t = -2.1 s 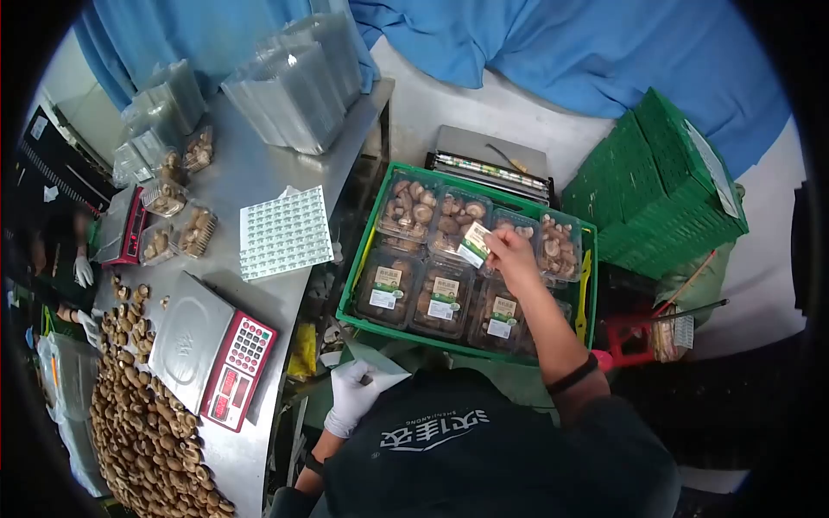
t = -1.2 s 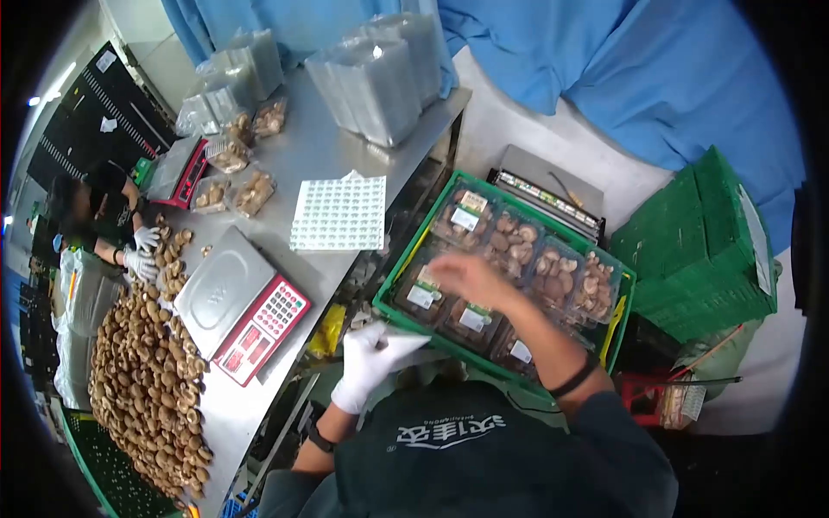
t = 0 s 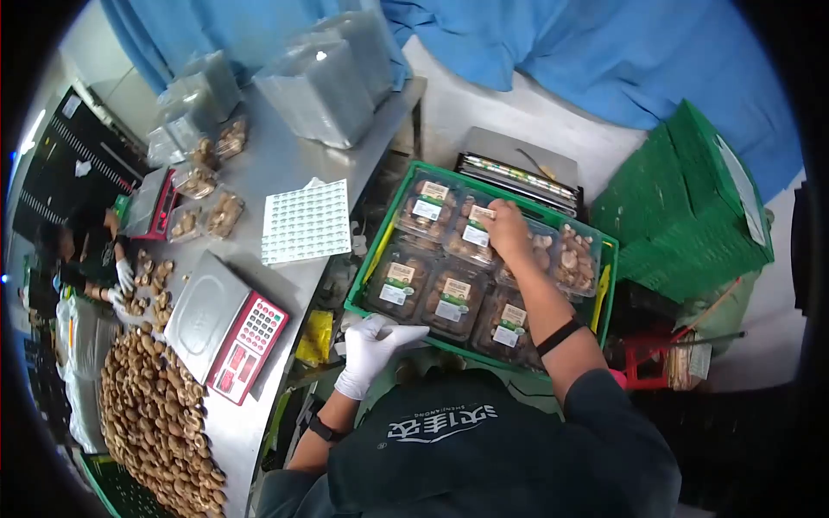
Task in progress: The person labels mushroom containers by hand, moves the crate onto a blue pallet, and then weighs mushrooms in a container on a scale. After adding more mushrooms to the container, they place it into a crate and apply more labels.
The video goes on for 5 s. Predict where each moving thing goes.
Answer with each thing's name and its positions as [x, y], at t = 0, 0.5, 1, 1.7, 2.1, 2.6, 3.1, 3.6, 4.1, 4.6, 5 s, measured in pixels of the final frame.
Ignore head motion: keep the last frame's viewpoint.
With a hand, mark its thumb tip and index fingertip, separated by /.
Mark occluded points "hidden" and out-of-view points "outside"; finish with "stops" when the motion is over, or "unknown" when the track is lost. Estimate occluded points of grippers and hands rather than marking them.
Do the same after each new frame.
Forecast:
strip of label backing paper: [404, 335] [398, 321] [394, 333] [440, 338] [416, 328] [419, 323] [432, 330] [450, 328] [400, 333] [363, 339] [336, 356]
white and green product label: hidden hidden hidden hidden hidden hidden hidden [517, 289] [582, 259] stops
left hand: [405, 338]/[403, 324] [391, 321]/[381, 321] [390, 337]/[388, 320] [429, 325]/[407, 327] [427, 320]/[410, 327] [402, 313]/[406, 279] [431, 330]/[427, 323] [429, 335]/[420, 329] [405, 335]/[404, 327] [366, 333]/[365, 331] [334, 359]/[318, 337]
right hand: [485, 218]/[495, 207] [430, 321]/[421, 307] [406, 335]/[406, 329] [540, 244]/[542, 246] [483, 287]/[488, 256] [424, 334]/[425, 331] [441, 336]/[443, 326] [536, 271]/[536, 273] [584, 259]/[593, 247] [384, 352]/[377, 330] [353, 355]/[358, 352]

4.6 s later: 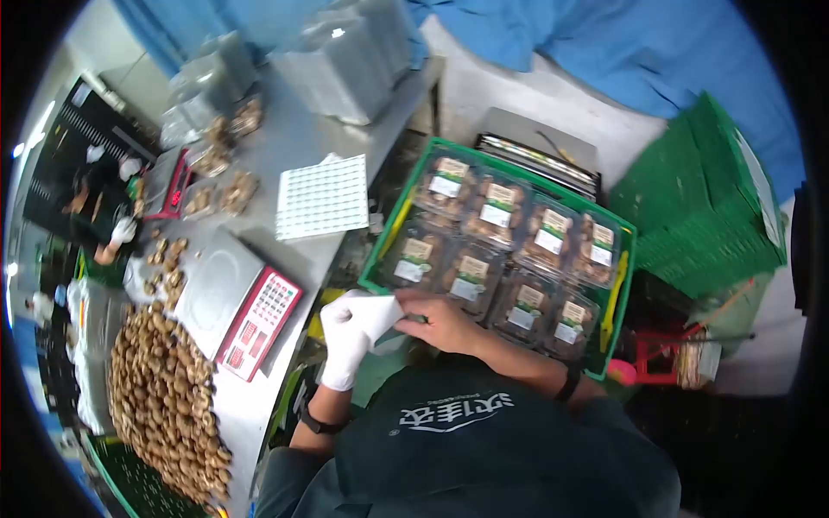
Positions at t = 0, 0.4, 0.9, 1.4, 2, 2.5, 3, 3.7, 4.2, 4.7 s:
green crate of packed mushroom boxes: [503, 256] [503, 256] [503, 256] [503, 256] [503, 256] [503, 256] [503, 256] [503, 256] [493, 270] [400, 510]
strip of label backing paper: [377, 315] [348, 332] [343, 337] [336, 307] [338, 300] hidden hidden hidden hidden hidden
white and green product label: [448, 177] [448, 177] [448, 177] [448, 177] [448, 177] [448, 177] [448, 177] [448, 177] [419, 200] [211, 433]
white and green product label: [497, 205] [497, 205] [497, 205] [497, 205] [497, 205] [497, 205] [497, 205] [497, 205] [489, 208] outside
white and green product label: [552, 231] [552, 231] [552, 231] [552, 231] [552, 231] [552, 231] [552, 231] [552, 231] [561, 212] outside
white and green product label: [601, 245] [601, 245] [601, 245] [601, 245] [601, 245] [601, 245] [601, 245] [601, 245] [620, 223] hidden
left hand: [381, 308]/[379, 307] [346, 335]/[331, 312] [331, 332]/[335, 340] [315, 303]/[325, 301] [315, 304]/[327, 305] [358, 254]/[350, 241] [502, 218]/[493, 166] [416, 190]/[398, 200] [383, 231]/[376, 244] outside
right hand: [398, 328]/[392, 305] [365, 331]/[371, 329] [364, 326]/[364, 318] [401, 327]/[403, 320] [407, 327]/[408, 320] [581, 288]/[581, 283] [562, 278]/[582, 234] [624, 294]/[632, 289] [652, 271]/[649, 275] [735, 341]/[713, 337]

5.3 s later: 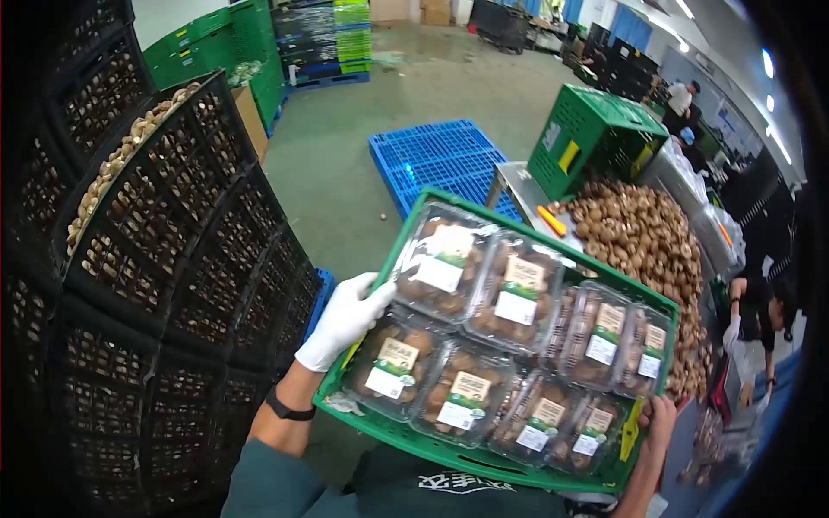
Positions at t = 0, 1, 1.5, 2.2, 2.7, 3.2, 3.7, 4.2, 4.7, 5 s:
green crate of packed mushroom boxes: [503, 343] [398, 179] [409, 148] [450, 140] [470, 140] [479, 178] [486, 189] stops
white and green product label: [444, 256] [348, 128] [382, 98] [452, 98] [490, 110] [508, 157] [519, 173] stops
white and green product label: [519, 290] [369, 145] [395, 117] [453, 115] [479, 123] [492, 164] [500, 175] stops
white and green product label: [605, 333] [406, 155] [421, 133] [465, 137] [479, 142] [478, 179] stops
white and green product label: [652, 351] [448, 171] [448, 154] [473, 160] [472, 160] [461, 191] stops
left hand: [395, 288]/[398, 290] [322, 145]/[321, 161] [362, 101]/[357, 113] [440, 95]/[435, 100] [484, 99]/[480, 104] [509, 149]/[506, 152] [524, 166]/[523, 168] stops
right hand: [654, 397]/[652, 403] [474, 183]/[473, 191] [462, 176]/[462, 184] [465, 178]/[464, 178] [460, 176]/[458, 175] [443, 196]/[443, 195] stops

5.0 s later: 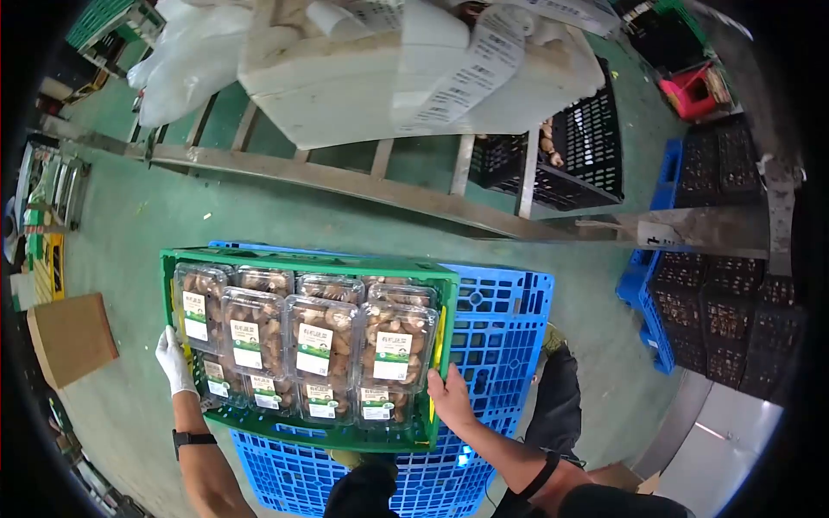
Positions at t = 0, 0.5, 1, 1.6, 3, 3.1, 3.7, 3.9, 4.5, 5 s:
green crate of packed mushroom boxes: [303, 347] [303, 345] [310, 357] [310, 357] [327, 345] [333, 349] [310, 350] stops
blue plastic pallet: [386, 401] [386, 401] [386, 401] [381, 388] [396, 416] [400, 418] [397, 435] stops
white and green product label: [391, 356] [385, 354] [387, 353] [387, 353] [372, 324] [374, 331] hidden hidden hidden hidden
left hand: [167, 326]/[176, 327] [171, 335]/[163, 333] outside [495, 488]/[509, 475] [491, 467]/[493, 453] [496, 469]/[499, 454] [581, 486]/[573, 483] [607, 476]/[589, 474] [602, 487]/[584, 484] outside/[529, 508]
right hand: [427, 373]/[434, 377] [424, 371]/[432, 368] [528, 430]/[529, 430] [541, 329]/[541, 330] [521, 336]/[518, 335] [525, 339]/[525, 336] [648, 341]/[644, 339] [671, 294]/[668, 295] [702, 327]/[695, 328] [698, 374]/[691, 373]

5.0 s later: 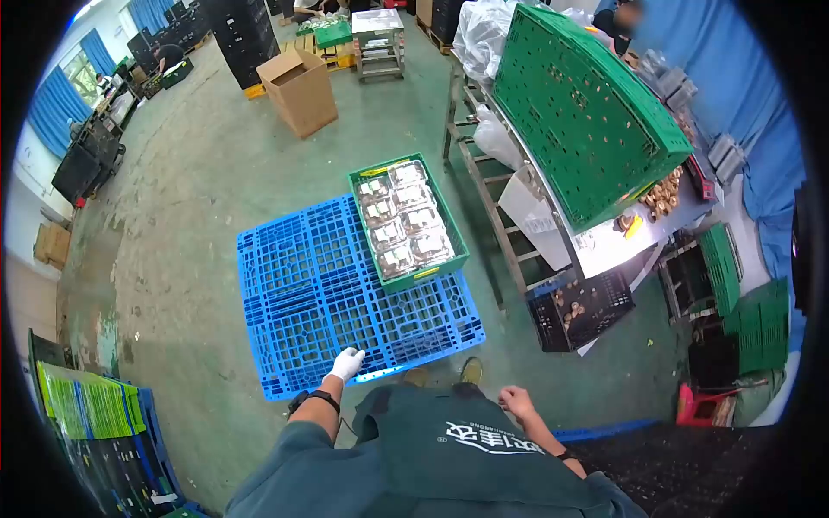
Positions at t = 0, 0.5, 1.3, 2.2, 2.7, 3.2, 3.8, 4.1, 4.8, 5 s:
left hand: [362, 351]/[361, 355] [387, 360]/[386, 364] [393, 359]/[391, 366] [390, 358]/[386, 364] [391, 350]/[388, 366] [396, 351]/[394, 358] [409, 339]/[408, 345] [411, 339]/[410, 344] [419, 355]/[414, 360] [407, 364]/[400, 371]
right hand: [502, 393]/[498, 394] [525, 388]/[522, 390] [521, 395]/[518, 398] [519, 388]/[515, 391] [510, 386]/[508, 389] [505, 383]/[503, 385] [502, 382]/[501, 383] [504, 384]/[502, 384] [517, 413]/[513, 418] [514, 407]/[510, 409]

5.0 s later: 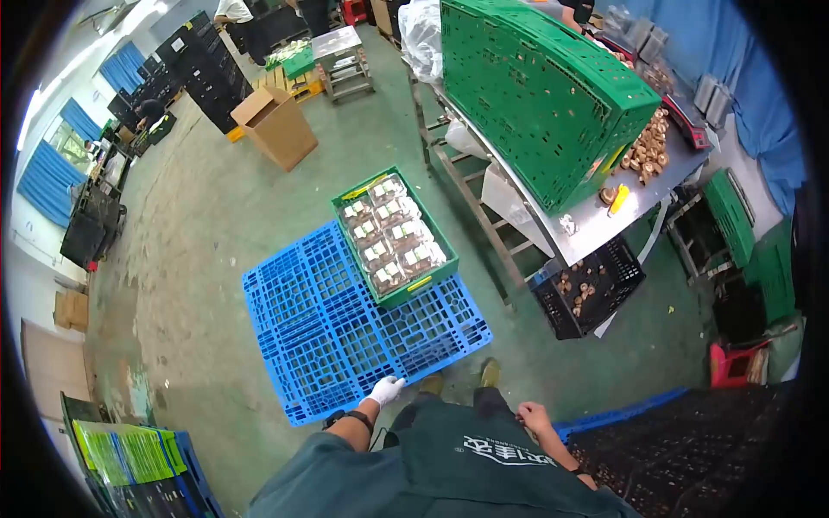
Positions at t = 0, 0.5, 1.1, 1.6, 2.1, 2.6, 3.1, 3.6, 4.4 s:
white sheet of small green stickers: [712, 135] [712, 135] [712, 135] [712, 135] [721, 132] [730, 130] [717, 277] [659, 376] [490, 415]
left hand: [405, 379]/[401, 385] [446, 388]/[437, 393] [563, 352]/[551, 354] [621, 273]/[617, 278] unknown
right hand: [519, 408]/[516, 410] [581, 381]/[576, 382] [685, 283]/[680, 282] [725, 200]/[723, 201] unknown

